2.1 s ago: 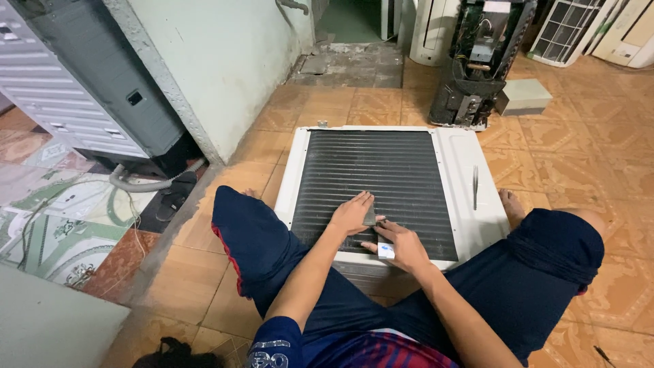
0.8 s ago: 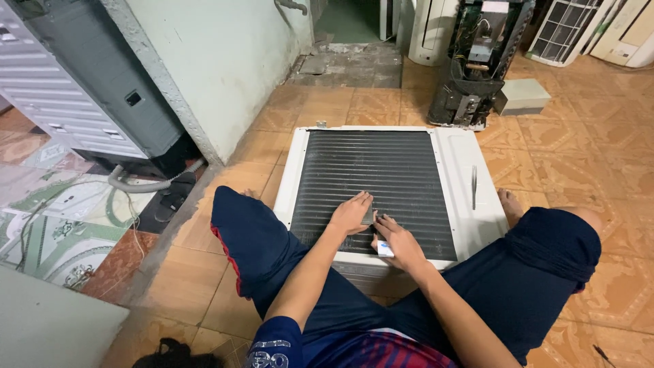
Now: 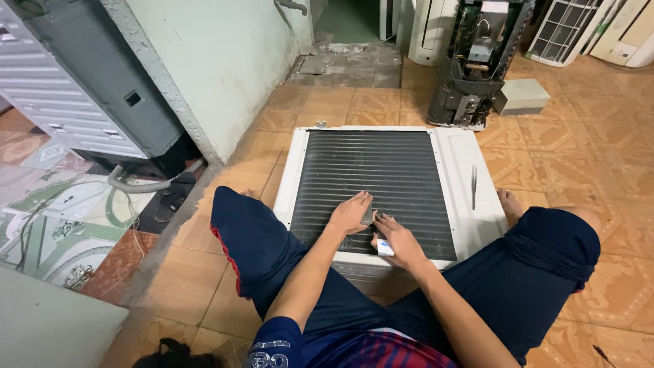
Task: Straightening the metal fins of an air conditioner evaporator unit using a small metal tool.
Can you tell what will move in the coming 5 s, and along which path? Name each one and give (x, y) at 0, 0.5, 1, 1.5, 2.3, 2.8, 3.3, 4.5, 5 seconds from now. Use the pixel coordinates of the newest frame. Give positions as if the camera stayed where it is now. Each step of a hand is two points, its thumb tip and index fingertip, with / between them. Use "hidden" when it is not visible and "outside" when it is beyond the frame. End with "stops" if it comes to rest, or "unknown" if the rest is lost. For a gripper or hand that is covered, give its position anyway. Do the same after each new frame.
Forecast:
plain gray metal strip: (367, 215) (365, 215) (365, 208) (359, 201) (355, 193) (356, 194) (358, 197) (358, 199) (353, 191)
gray metal strip with white label: (382, 237) (380, 231) (404, 224) (423, 209) (415, 201) (418, 198) (417, 200) (409, 205) (409, 209)
left hand: (366, 222)/(370, 195) (363, 223)/(369, 196) (371, 210)/(371, 204) (368, 191)/(374, 193) (373, 195)/(369, 180) (373, 195)/(370, 180) (375, 196)/(370, 184) (379, 198)/(370, 191) (368, 187)/(362, 181)
right hand: (374, 238)/(374, 223) (376, 237)/(375, 213) (389, 224)/(388, 221) (438, 187)/(415, 193) (424, 181)/(408, 186) (397, 195)/(408, 191) (397, 195)/(401, 195) (390, 198)/(394, 200) (388, 202)/(392, 206)

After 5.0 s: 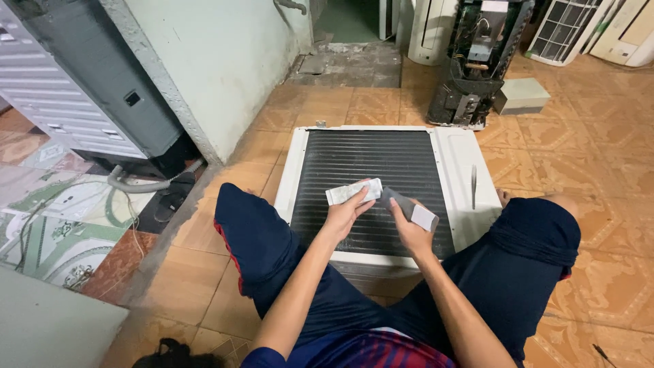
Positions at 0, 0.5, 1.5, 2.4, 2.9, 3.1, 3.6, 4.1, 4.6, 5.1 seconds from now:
right hand: (389, 202)/(393, 206) (380, 206)/(396, 199) (392, 200)/(399, 201) (391, 198)/(414, 193) (392, 201)/(401, 199) (393, 199)/(394, 204) (392, 196)/(391, 208) (385, 199)/(385, 209) (394, 197)/(392, 208) (398, 190)/(394, 209)

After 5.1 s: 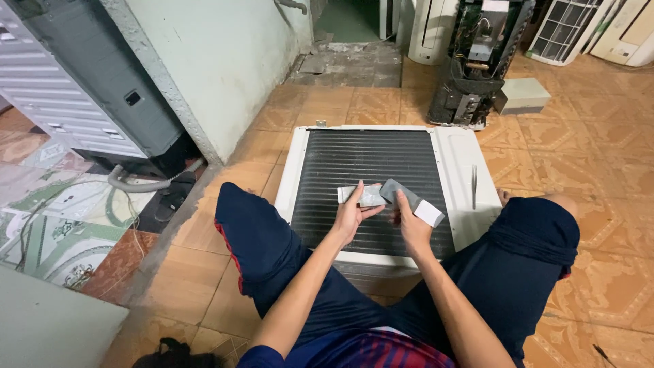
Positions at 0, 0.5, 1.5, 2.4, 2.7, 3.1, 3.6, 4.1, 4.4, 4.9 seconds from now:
gray metal strip with white label: (412, 202) (406, 205) (398, 210) stops
left hand: (362, 182)/(375, 185) (366, 185)/(373, 187) (347, 176)/(382, 188) (359, 184)/(380, 193) (363, 187)/(376, 196) (365, 190)/(376, 202) (361, 184)/(375, 199) (348, 177)/(386, 188) (350, 179)/(390, 188) (363, 186)/(396, 194)
right hand: (398, 189)/(395, 207) (392, 197)/(387, 210) (377, 205)/(376, 215) (377, 202)/(377, 220) stops

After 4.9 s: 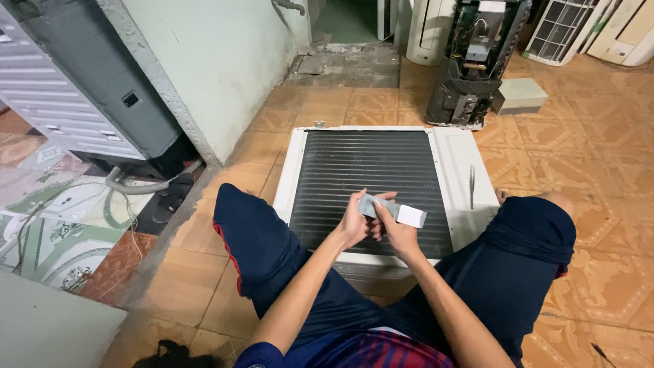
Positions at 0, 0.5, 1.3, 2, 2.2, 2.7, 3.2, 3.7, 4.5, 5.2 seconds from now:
left hand: (363, 186)/(395, 194) (356, 182)/(390, 189) (360, 186)/(394, 196) (351, 182)/(392, 194) (346, 178)/(387, 190) (350, 181)/(391, 193) (349, 182)/(391, 201) (336, 172)/(381, 181) (380, 204)/(379, 184) (365, 191)/(365, 200)
right hand: (377, 202)/(375, 223) (378, 200)/(377, 221) (375, 201)/(374, 222) (373, 200)/(373, 221) (377, 198)/(377, 218) (376, 196)/(375, 217) (372, 197)/(372, 218) (388, 195)/(385, 215) (391, 192)/(388, 212) (384, 213)/(401, 210)

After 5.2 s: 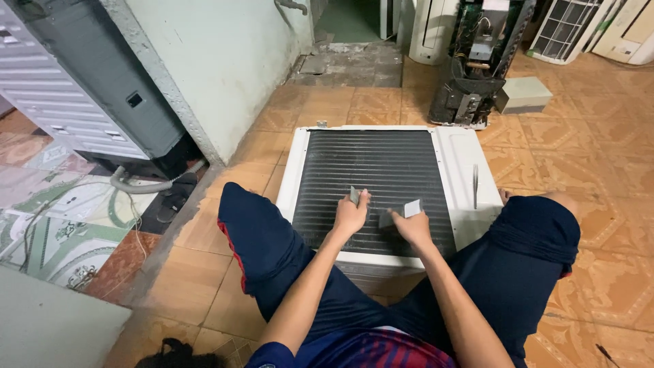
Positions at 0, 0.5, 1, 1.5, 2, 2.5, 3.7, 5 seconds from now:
plain gray metal strip: (355, 195) (362, 201) (360, 201) (364, 205) (367, 208) (365, 203) (369, 206) (371, 210)
left hand: (367, 189)/(367, 199) (370, 198)/(373, 210) (383, 203)/(376, 201) (381, 225)/(379, 201) (380, 228)/(379, 208) (378, 226)/(373, 206) (378, 231)/(375, 208) (382, 234)/(376, 211)
right hand: (386, 212)/(403, 208) (386, 216)/(404, 213) (383, 206)/(407, 201) (386, 207)/(412, 201) (385, 214)/(386, 207) (386, 216)/(390, 212) (396, 207)/(400, 216) (390, 209)/(391, 213)

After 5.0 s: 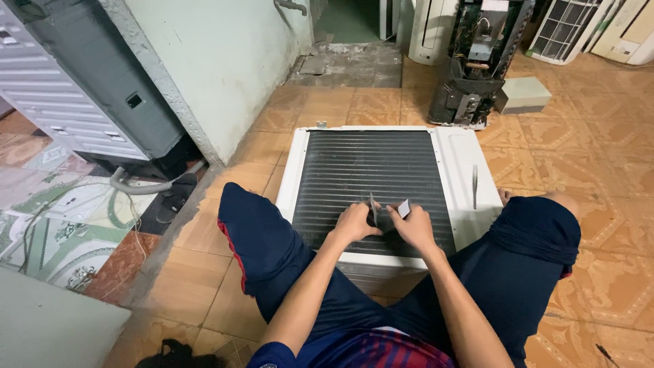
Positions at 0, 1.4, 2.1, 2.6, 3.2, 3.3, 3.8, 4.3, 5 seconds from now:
plain gray metal strip: (373, 210) (392, 202) (393, 199) (395, 200) stops
gray metal strip with white label: (400, 212) (397, 199) (395, 196) (398, 196) stops
left hand: (384, 234)/(378, 211) (395, 230)/(392, 210) (395, 223)/(393, 202) (397, 221)/(392, 201) (396, 223)/(393, 205) (396, 225)/(393, 205) stops
right hand: (391, 209)/(392, 213) (387, 203)/(390, 200) (390, 199)/(394, 194) (396, 194)/(398, 194) (393, 198)/(396, 194) (393, 198)/(396, 194) (394, 199)/(396, 195) (392, 198)/(394, 197) (398, 196)/(398, 198)

